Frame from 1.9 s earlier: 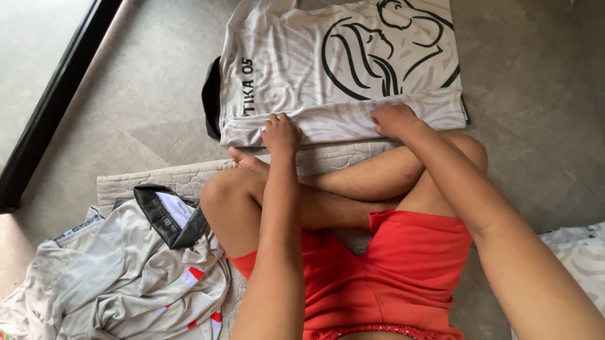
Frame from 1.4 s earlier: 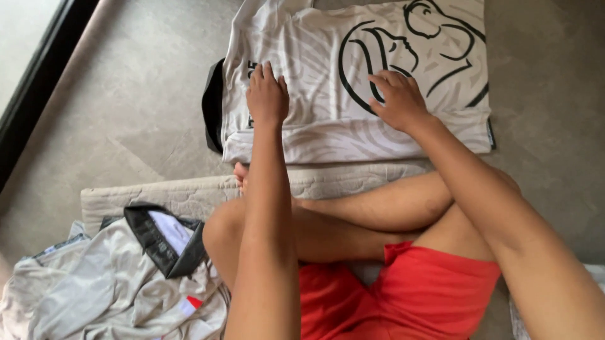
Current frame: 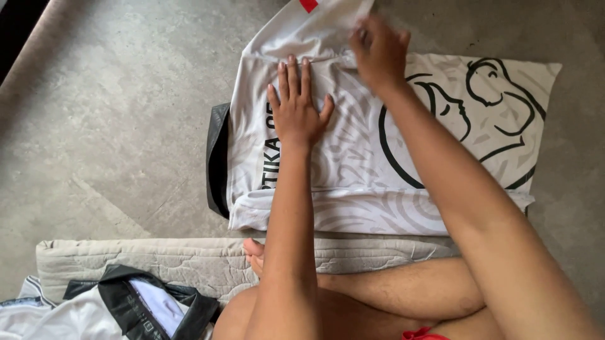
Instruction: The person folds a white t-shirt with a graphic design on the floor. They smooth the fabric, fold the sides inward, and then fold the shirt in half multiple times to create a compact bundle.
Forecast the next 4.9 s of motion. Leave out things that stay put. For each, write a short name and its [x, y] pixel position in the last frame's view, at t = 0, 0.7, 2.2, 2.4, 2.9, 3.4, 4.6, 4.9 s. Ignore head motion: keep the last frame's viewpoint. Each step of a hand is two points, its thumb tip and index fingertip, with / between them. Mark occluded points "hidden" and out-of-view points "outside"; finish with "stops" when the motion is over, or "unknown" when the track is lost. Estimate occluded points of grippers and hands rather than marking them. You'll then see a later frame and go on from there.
white t-shirt with black line graphic and black collar: [378, 142] [380, 144] [385, 144] [385, 144] [390, 148] [384, 159] [398, 189] [403, 201]
left hand: [328, 96]/[304, 60] [326, 113]/[305, 76] [317, 99]/[308, 77] [315, 98]/[302, 74] [311, 120]/[293, 95] [388, 255]/[387, 259] [347, 238]/[334, 229] [336, 255]/[333, 244]
right hand: [353, 33]/[355, 28] [400, 40]/[385, 48] [349, 96]/[356, 55] [345, 94]/[354, 53] [342, 96]/[352, 53] [337, 103]/[345, 62] [357, 235]/[353, 222] [362, 247]/[356, 241]

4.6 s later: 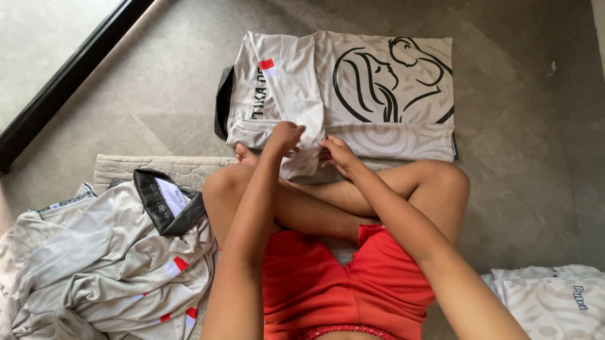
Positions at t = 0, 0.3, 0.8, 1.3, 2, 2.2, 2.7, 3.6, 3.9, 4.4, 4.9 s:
white t-shirt with black line graphic and black collar: [338, 94] [340, 97] [341, 96] [341, 95] [343, 94] [347, 93] [345, 90] [344, 89] [347, 90] [350, 92] [353, 94]
left hand: [306, 130]/[301, 135] [301, 148]/[301, 149] [313, 153]/[305, 144] [309, 141]/[298, 139] [301, 139]/[292, 142] [312, 157]/[298, 166] [336, 171]/[329, 126] [330, 141]/[326, 143] [333, 148]/[329, 147] [326, 151]/[325, 150] [326, 150]/[324, 148]
right hand: [319, 142]/[318, 139] [318, 140]/[316, 141] [310, 144]/[322, 149] [319, 152]/[313, 153] [314, 152]/[316, 153] [325, 143]/[321, 150] [342, 139]/[344, 133] [337, 147]/[343, 108] [336, 150]/[336, 135] [339, 147]/[338, 141] [354, 133]/[347, 132]

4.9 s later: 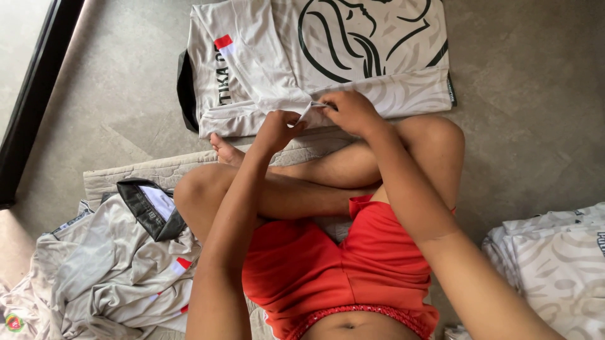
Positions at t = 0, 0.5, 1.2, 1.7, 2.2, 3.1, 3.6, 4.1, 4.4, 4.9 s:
white t-shirt with black line graphic and black collar: [317, 59] [317, 59] [313, 66] [310, 74] [309, 72] [309, 70] [308, 81] [322, 82] [319, 82] [310, 80]
left hand: [302, 128]/[302, 125] [300, 125]/[296, 122] [284, 32]/[276, 41] outside outside outside [268, 23]/[265, 10] [250, 51]/[239, 35] [240, 57]/[218, 41] [250, 60]/[232, 38]
right hand: [322, 107]/[315, 107] [335, 93]/[333, 95] outside unknown

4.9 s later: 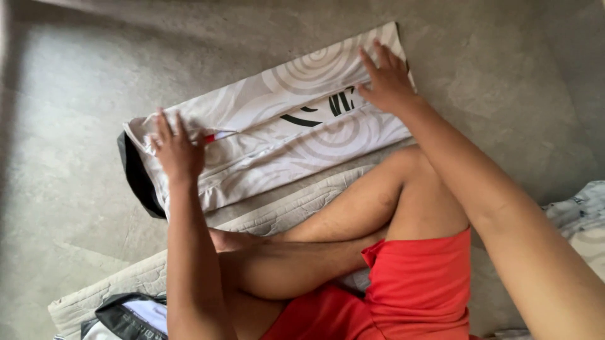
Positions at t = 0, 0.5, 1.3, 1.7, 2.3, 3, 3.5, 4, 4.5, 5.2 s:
left hand: [205, 131]/[178, 113] [296, 203]/[275, 200] [264, 223]/[262, 220] [221, 204]/[221, 214] [213, 199]/[212, 207] [330, 120]/[319, 107] [329, 114]/[322, 106] [335, 106]/[317, 84] [335, 109]/[319, 85] [392, 104]/[381, 78]
right hand: [355, 87]/[359, 53] [325, 207]/[332, 195] [296, 252]/[321, 224] [293, 227]/[293, 204] [309, 183]/[311, 183] [412, 93]/[413, 79] [406, 74]/[409, 63] [358, 78]/[362, 48] [405, 79]/[417, 61] [403, 94]/[408, 77]

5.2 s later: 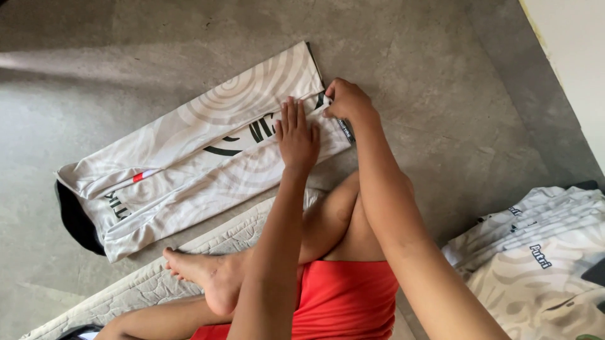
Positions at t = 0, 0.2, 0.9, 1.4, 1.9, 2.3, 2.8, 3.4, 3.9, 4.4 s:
white t-shirt with black line graphic and black collar: [210, 151] [208, 153] [210, 151] [206, 150] [204, 151] [205, 151] [189, 166] [184, 164] [202, 161] [193, 165]
left hand: [315, 126]/[300, 102] [316, 127]/[301, 103] [310, 113]/[296, 92] [305, 90]/[296, 77] [292, 100]/[289, 84] [283, 104]/[281, 88] [237, 151]/[227, 140] [246, 196]/[245, 205] [254, 193]/[255, 203] [228, 199]/[233, 206]
right hand: [323, 116]/[329, 97] [318, 117]/[328, 97] [317, 107]/[322, 100] [315, 101]/[304, 97] [315, 107]/[298, 97] [316, 111]/[295, 101] [286, 131]/[278, 120] [241, 127]/[231, 113] [214, 116]/[214, 108] [197, 101]/[201, 92]

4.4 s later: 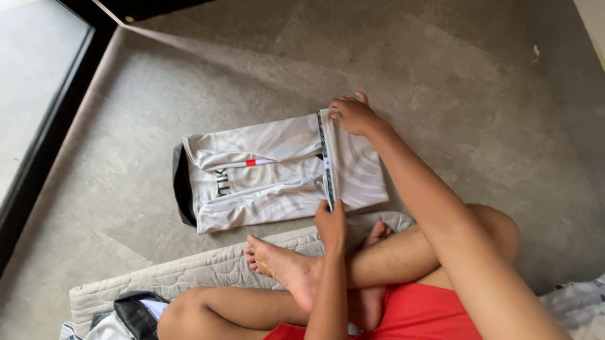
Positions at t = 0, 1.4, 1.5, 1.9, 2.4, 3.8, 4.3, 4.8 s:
white t-shirt with black line graphic and black collar: [282, 170] [282, 173] [283, 173] [293, 176] [303, 179] [298, 177] [300, 172] [318, 175]
left hand: [338, 202]/[338, 210] [335, 208]/[330, 211] [335, 208]/[329, 211] [348, 213]/[340, 215] [361, 154]/[357, 135] [388, 214]/[381, 198] [390, 195]/[387, 191] [415, 200]/[406, 179]
right hand: [331, 114]/[332, 109] [372, 192]/[381, 176] [373, 197]/[380, 179] [387, 202]/[390, 182] [387, 157]/[393, 131] [381, 170]/[390, 156] [386, 159]/[392, 149] [401, 153]/[406, 149]

